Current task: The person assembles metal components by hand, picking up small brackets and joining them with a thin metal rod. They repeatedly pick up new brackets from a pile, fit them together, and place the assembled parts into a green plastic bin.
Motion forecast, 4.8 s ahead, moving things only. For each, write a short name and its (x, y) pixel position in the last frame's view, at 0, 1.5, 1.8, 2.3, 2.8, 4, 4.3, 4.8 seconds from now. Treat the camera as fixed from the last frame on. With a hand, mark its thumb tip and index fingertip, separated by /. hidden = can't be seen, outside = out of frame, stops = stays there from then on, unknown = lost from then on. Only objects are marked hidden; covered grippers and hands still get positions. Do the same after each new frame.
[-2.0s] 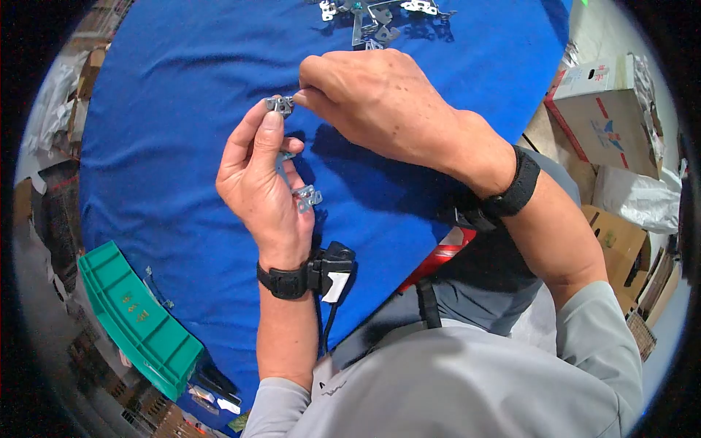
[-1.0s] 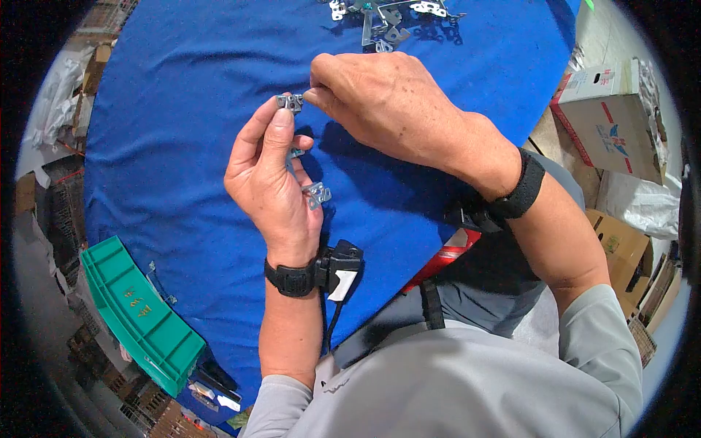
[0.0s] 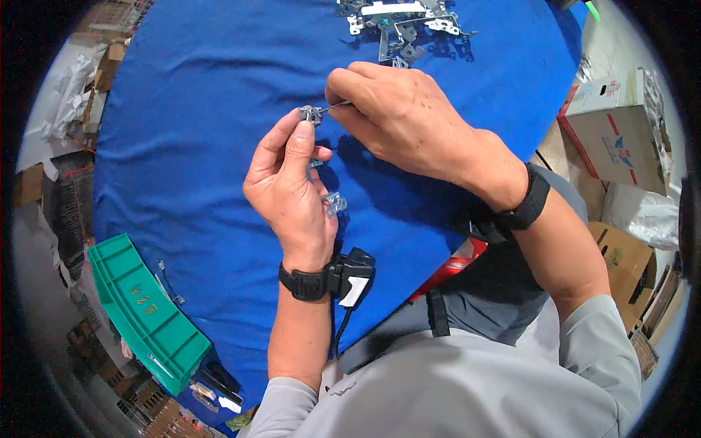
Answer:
thin metal rod: (341, 104) (324, 106) (338, 105) (325, 106) (340, 102) stops
right hand: (343, 109)/(349, 99) (333, 111)/(352, 104) (330, 112)/(354, 103) (332, 111)/(353, 100) (330, 108)/(353, 101) (337, 110)/(361, 103) (328, 107)/(355, 101) (323, 111)/(353, 102)

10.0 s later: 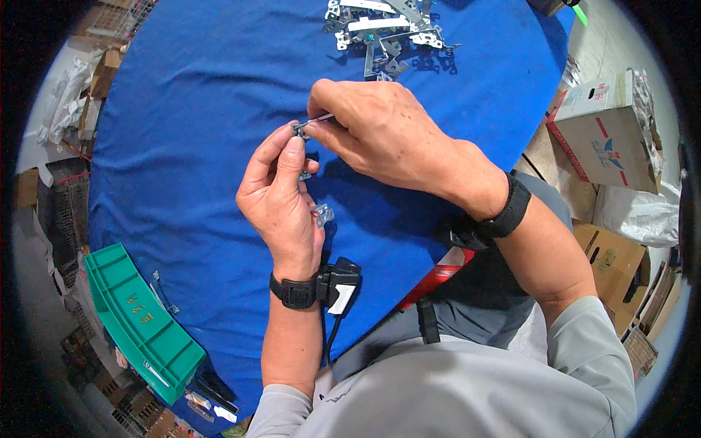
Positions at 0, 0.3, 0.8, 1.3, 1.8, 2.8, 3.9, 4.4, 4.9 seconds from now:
metal mounting bracket: (305, 176) (302, 176) (301, 161) (279, 123) (286, 177) (300, 193) stops
thin metal rod: (322, 117) (322, 107) (315, 100) (312, 89) (321, 129) (307, 120) (321, 119) (318, 121) (309, 120)
left hand: (291, 141)/(288, 127) (291, 142)/(285, 128) (240, 152)/(276, 105) (233, 160)/(235, 109) (248, 144)/(259, 122) (279, 141)/(282, 127) stops
right hand: (315, 126)/(331, 114) (322, 118)/(330, 105) (314, 116)/(321, 99) (318, 92)/(323, 99) (315, 136)/(326, 125) (323, 126)/(337, 118) (320, 126)/(328, 112) stops

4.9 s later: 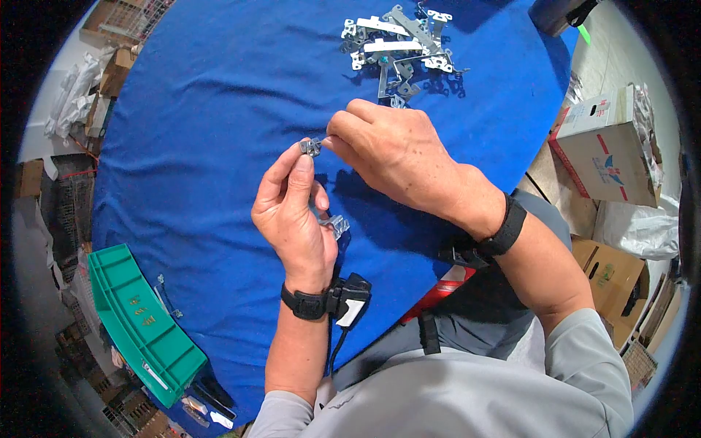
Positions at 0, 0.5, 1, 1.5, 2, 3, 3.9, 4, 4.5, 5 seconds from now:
right hand: (338, 146)/(346, 135) (343, 144)/(350, 135) (337, 147)/(351, 136) (335, 145)/(356, 136) (339, 139)/(351, 129) (331, 145)/(355, 139) (339, 144)/(348, 136) (340, 146)/(349, 138) (338, 143)/(361, 138) (335, 142)/(363, 139)

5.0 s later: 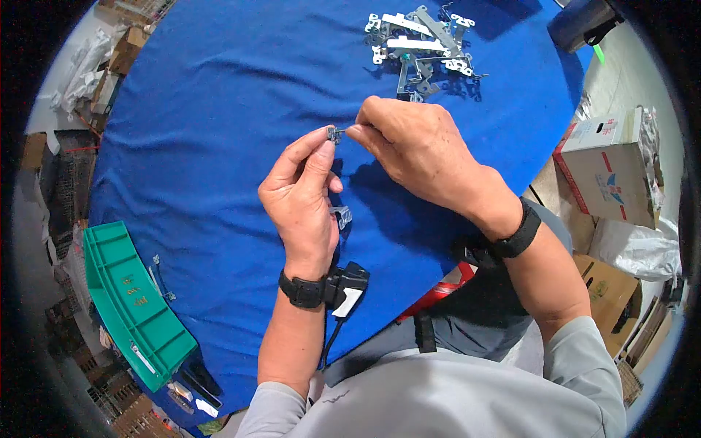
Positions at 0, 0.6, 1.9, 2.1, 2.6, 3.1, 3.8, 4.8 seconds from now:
metal mounting bracket: (329, 197) (328, 195) (325, 197) (323, 198) (319, 197) stops
thin metal rod: (347, 129) (363, 128) hidden hidden hidden (359, 129) (356, 129) hidden
left hand: (327, 144)/(325, 130) (326, 145)/(322, 129) (316, 160)/(316, 134) (316, 157)/(314, 133) (312, 157)/(311, 131) (305, 160)/(304, 134) (303, 162)/(301, 134) (309, 158)/(306, 133)

